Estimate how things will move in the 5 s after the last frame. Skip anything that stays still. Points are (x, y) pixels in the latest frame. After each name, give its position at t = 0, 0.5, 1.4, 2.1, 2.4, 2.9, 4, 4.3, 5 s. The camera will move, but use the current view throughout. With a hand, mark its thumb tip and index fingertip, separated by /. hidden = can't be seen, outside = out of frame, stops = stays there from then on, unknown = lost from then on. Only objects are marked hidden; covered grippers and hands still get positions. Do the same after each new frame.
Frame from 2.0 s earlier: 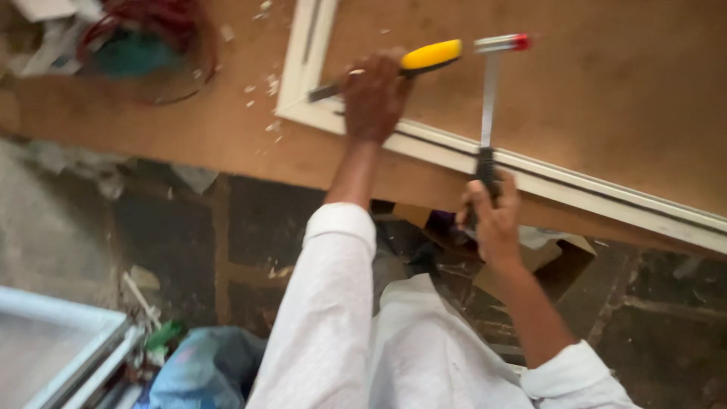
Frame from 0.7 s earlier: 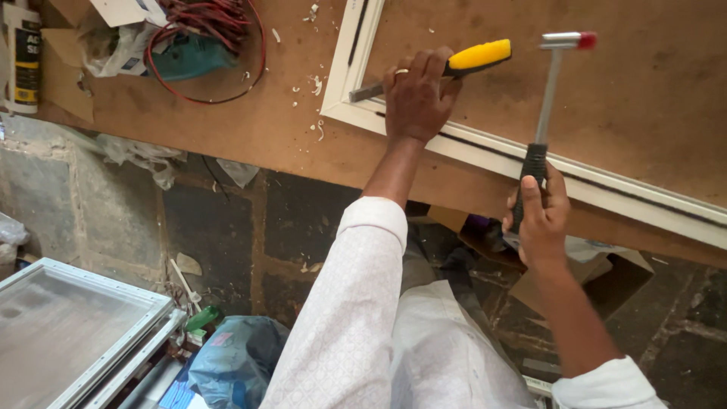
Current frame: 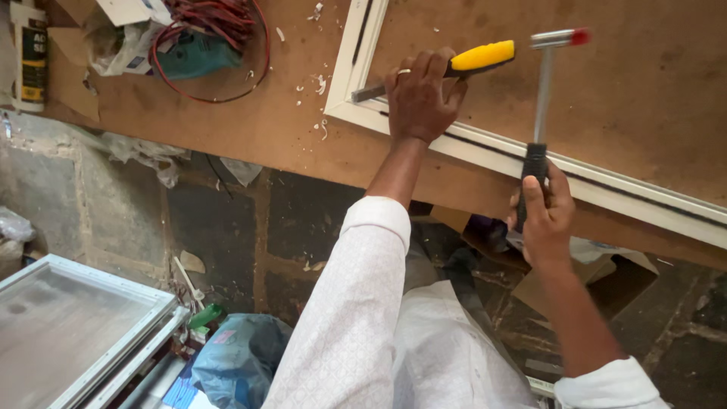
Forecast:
yellow-handled chisel: (454, 65) (454, 66) (450, 66) (448, 67) (446, 68) (456, 72) (450, 49) (442, 54) (437, 47)
red-tipped mallet with black grip: (540, 126) (528, 132) (522, 135) (522, 132) (532, 127) (579, 106) (657, 61) (642, 61) (635, 62)
left hand: (462, 83)/(450, 54) (461, 83)/(449, 53) (461, 82)/(447, 55) (458, 83)/(444, 58) (457, 86)/(442, 60) (456, 87)/(457, 57) (447, 65)/(452, 33) (445, 71)/(439, 37) (434, 70)/(436, 36)
right hand: (530, 178)/(533, 160) (521, 183)/(523, 165) (517, 184)/(518, 166) (517, 185)/(524, 160) (528, 177)/(533, 153) (559, 162)/(563, 157) (592, 118)/(631, 100) (576, 115)/(617, 96) (576, 115)/(616, 98)

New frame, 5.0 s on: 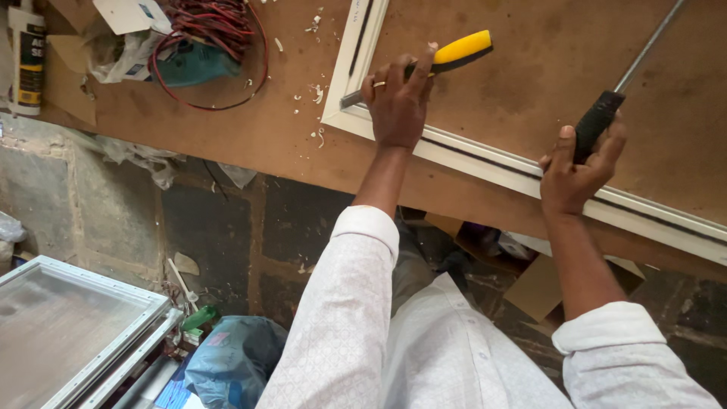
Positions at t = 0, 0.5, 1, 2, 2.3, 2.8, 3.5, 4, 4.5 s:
red-tipped mallet with black grip: (625, 80) (628, 81) (628, 82) (544, 130) (580, 103) (541, 113) (529, 125) (526, 127) (536, 128)
left hand: (431, 82)/(434, 50) (433, 79)/(431, 50) (433, 79)/(426, 52) (434, 76)/(426, 47) (436, 77)/(426, 47) (436, 83)/(425, 57) (433, 80)/(420, 55) stops
right hand: (568, 128)/(607, 113) (572, 128)/(611, 111) (572, 130)/(611, 113) (531, 180)/(537, 160) (568, 154)/(546, 160) (540, 162)/(528, 167) (530, 172)/(520, 176) (525, 172)/(510, 177) (525, 171)/(509, 179)

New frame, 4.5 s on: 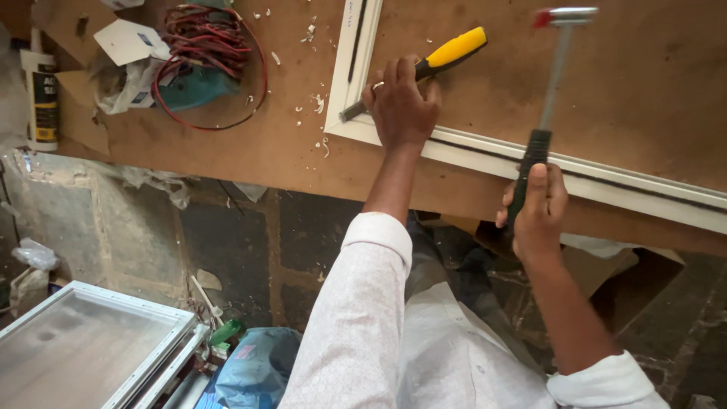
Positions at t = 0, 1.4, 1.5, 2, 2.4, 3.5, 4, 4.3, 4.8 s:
yellow-handled chisel: (427, 66) (425, 70) (424, 70) (424, 70) (422, 71) (414, 72) stops
red-tipped mallet with black grip: (545, 117) (558, 116) (523, 123) (533, 117) (520, 117) (533, 113) (556, 101) (523, 116) (558, 104)
left hand: (431, 83)/(416, 58) (426, 86)/(414, 66) (427, 85)/(414, 63) (424, 88)/(411, 65) (422, 88)/(410, 68) stops

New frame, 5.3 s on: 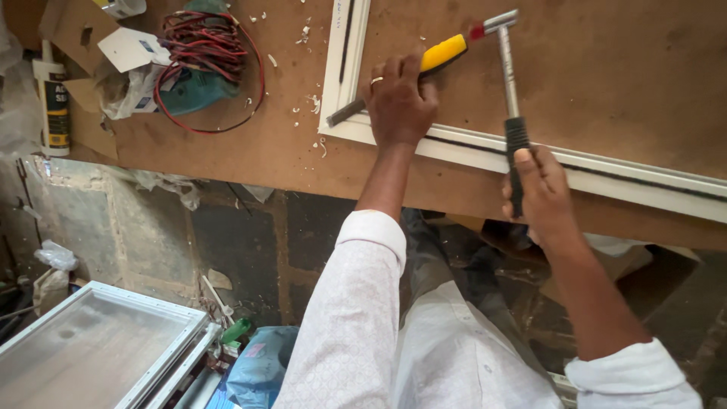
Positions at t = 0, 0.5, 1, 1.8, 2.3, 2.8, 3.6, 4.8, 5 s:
yellow-handled chisel: (420, 66) (415, 68) (416, 68) (411, 69) (410, 69) (406, 71) (402, 75) (421, 91) (404, 77)
red-tipped mallet with black grip: (512, 111) (509, 115) (506, 113) (506, 115) (510, 113) (518, 114) (525, 108) (687, 250) (668, 296)
left hand: (424, 84)/(420, 52) (437, 79)/(410, 59) (431, 82)/(410, 60) (430, 83)/(407, 58) (425, 86)/(405, 64) (423, 86)/(404, 62) (422, 83)/(403, 63) (437, 98)/(431, 70) (419, 83)/(408, 50)
right hand: (523, 150)/(516, 158) (523, 151)/(516, 159) (521, 149)/(514, 158) (518, 151)/(514, 162) (518, 156)/(512, 162) (527, 158)/(520, 167) (518, 164)/(523, 163) (650, 294)/(648, 297) (643, 341)/(645, 346)

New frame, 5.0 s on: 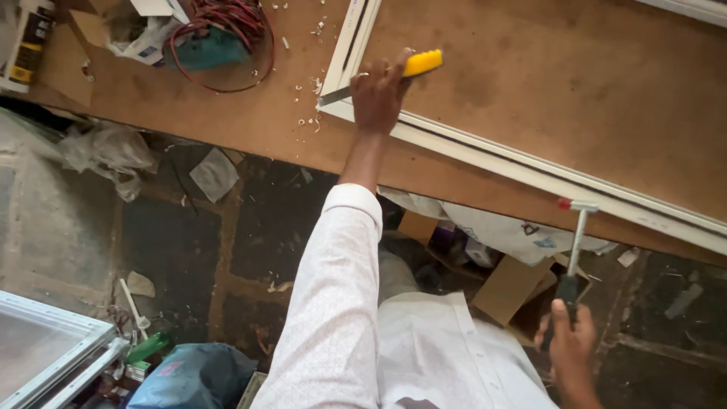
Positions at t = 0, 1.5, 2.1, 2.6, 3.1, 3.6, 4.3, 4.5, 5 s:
yellow-handled chisel: (400, 70) (360, 81) (388, 253) (310, 146) (309, 104) (300, 94) (348, 106) (329, 111) (322, 116)
red-tipped mallet with black grip: (573, 266) (476, 113) (530, 258) (520, 217) (435, 223) (435, 240) (432, 245) (447, 254) (518, 304)
left hand: (409, 79)/(408, 49) (380, 83)/(367, 55) (396, 255)/(394, 242) (324, 143)/(306, 155) (320, 114)/(312, 107) (316, 103)/(313, 99) (350, 119)/(364, 92) (330, 121)/(340, 96) (327, 127)/(326, 100)
right hand: (556, 301)/(557, 307) (473, 153)/(478, 160) (517, 300)/(537, 301) (500, 254)/(511, 251) (406, 259)/(418, 265) (400, 269)/(408, 277) (396, 275)/(410, 280) (407, 282)/(421, 288) (477, 326)/(481, 331)

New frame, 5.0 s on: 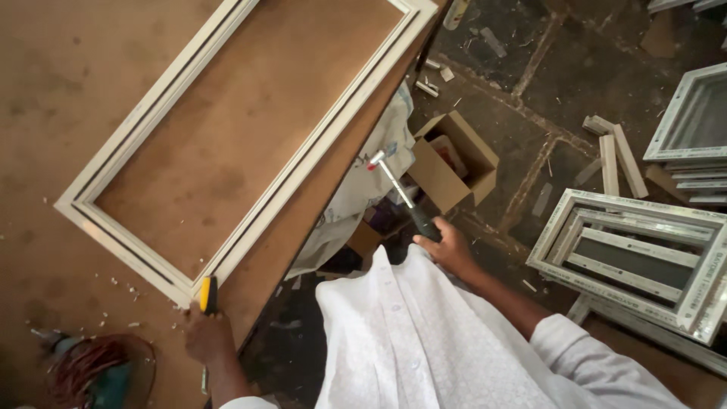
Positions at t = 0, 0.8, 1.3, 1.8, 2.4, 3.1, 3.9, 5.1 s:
yellow-handled chisel: (208, 311) (229, 329) (244, 335) (257, 328) (300, 289) (236, 251) (183, 231) (230, 233)
red-tipped mallet with black grip: (407, 200) (420, 136) (351, 116) (350, 112) (358, 66) (425, 179) (386, 253) (387, 265)
white rectangular window frame: (316, 148) (353, 135) (345, 148) (362, 128) (323, 86) (338, 114) (348, 119) (348, 121)
left hand: (218, 310)/(197, 303) (241, 313)/(226, 323) (254, 302)/(252, 317) (267, 303)/(267, 312) (311, 274)/(296, 283) (236, 259)/(220, 229) (181, 238)/(168, 207) (238, 239)/(232, 214)
right hand: (416, 239)/(425, 235) (399, 168)/(402, 168) (339, 146)/(347, 146) (347, 146)/(352, 142) (356, 118)/(362, 102) (423, 213)/(436, 212) (368, 285)/(378, 291) (367, 295)/(375, 303)

